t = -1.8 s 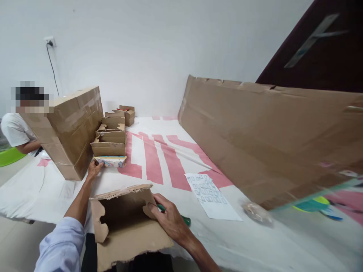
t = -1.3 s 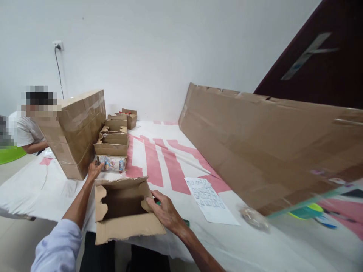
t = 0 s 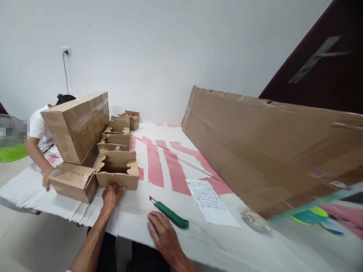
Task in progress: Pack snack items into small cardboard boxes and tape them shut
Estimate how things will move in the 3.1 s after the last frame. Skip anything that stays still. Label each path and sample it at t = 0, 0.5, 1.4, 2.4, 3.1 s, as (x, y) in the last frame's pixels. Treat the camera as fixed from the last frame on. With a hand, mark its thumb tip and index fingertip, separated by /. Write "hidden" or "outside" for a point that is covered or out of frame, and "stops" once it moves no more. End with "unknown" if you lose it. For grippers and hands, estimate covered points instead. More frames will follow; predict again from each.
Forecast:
small open cardboard box: (117, 170) (119, 152) (119, 145) stops
left hand: (123, 187)/(120, 192) (120, 166)/(118, 172) (121, 163)/(119, 162) (123, 204)/(125, 201) (120, 200)/(121, 198)
right hand: (151, 221)/(146, 217) (153, 224)/(146, 217) (152, 221)/(146, 219) (152, 219)/(147, 216) (147, 213)/(146, 213)

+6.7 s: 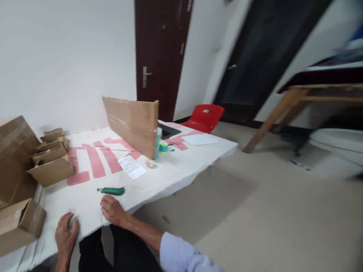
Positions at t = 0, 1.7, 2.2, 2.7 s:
green utility knife: (112, 190) (110, 183) (114, 177) (114, 186)
right hand: (102, 207)/(102, 207) (109, 188)/(113, 185) (115, 181)/(117, 179) (121, 187)/(119, 186)

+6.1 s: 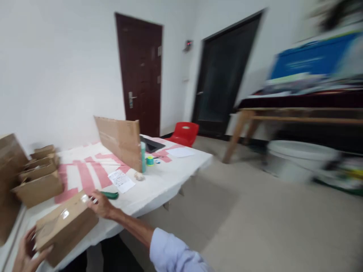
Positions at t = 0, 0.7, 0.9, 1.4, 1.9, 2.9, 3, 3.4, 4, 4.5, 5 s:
small taped cardboard box: (66, 225) (76, 225) (76, 224) (78, 224) (75, 226) (78, 227) (75, 227) (64, 226) (59, 223) stops
left hand: (52, 242)/(38, 226) (59, 252)/(49, 228) (60, 250)/(52, 228) (65, 255)/(54, 228) (72, 259)/(51, 227) (70, 267)/(49, 236) (69, 263)/(47, 234) (69, 250)/(47, 225) (77, 231)/(53, 218) (75, 232)/(54, 218) (74, 233)/(55, 218)
right hand: (88, 204)/(87, 199) (92, 206)/(92, 205) (93, 206)/(94, 206) (101, 199)/(103, 200) (107, 202)/(108, 201) (101, 203)/(103, 203) unknown

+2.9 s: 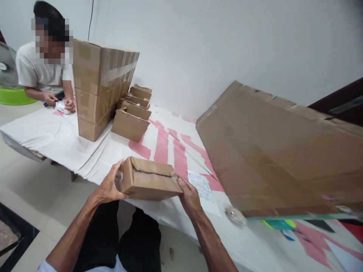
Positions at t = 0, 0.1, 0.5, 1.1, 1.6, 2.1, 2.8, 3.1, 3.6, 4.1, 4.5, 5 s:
small taped cardboard box: (150, 180) (148, 178) (146, 172) (147, 167) (147, 168) (147, 167) (148, 167) stops
left hand: (127, 196)/(122, 159) (129, 195)/(124, 158) (139, 192)/(132, 155) (154, 188)/(141, 155) (152, 186)/(141, 155) (150, 186)/(141, 156) (150, 184)/(144, 158) (150, 186)/(143, 156) (149, 185)/(142, 157) (153, 187)/(145, 157) (151, 188)/(146, 157) (156, 186)/(145, 156)

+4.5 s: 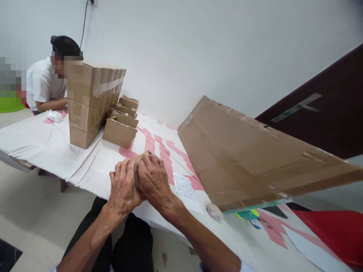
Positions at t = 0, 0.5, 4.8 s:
small taped cardboard box: (139, 172) (141, 172) (116, 171)
left hand: (141, 190)/(136, 162) (146, 189)/(135, 161) (105, 178)/(93, 153)
right hand: (142, 168)/(137, 169) (141, 166)/(138, 170) (184, 192)/(181, 194)

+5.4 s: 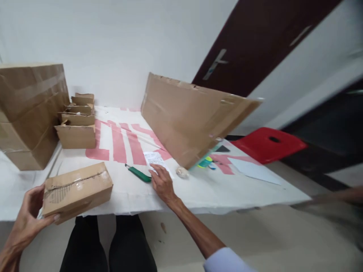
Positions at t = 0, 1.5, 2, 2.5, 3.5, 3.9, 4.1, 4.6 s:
small taped cardboard box: (78, 191) (92, 192) (93, 192) (92, 194) (92, 193) (91, 190) stops
green utility knife: (139, 174) (139, 174) (137, 174) (115, 176) (136, 162) (138, 169) (127, 171) (132, 180)
left hand: (59, 212)/(45, 190) (72, 210)/(67, 190) (71, 212)/(69, 189) (72, 213)/(69, 189) (72, 211)/(70, 187) (70, 209)/(69, 185) (69, 209)/(67, 185) (66, 204)/(68, 184)
right hand: (155, 176)/(148, 173) (127, 178)/(123, 174) (142, 180)/(137, 176) (112, 177)/(111, 180) (131, 164)/(133, 166) (135, 171)/(135, 173) (130, 171)/(132, 172) (134, 180)/(133, 179)

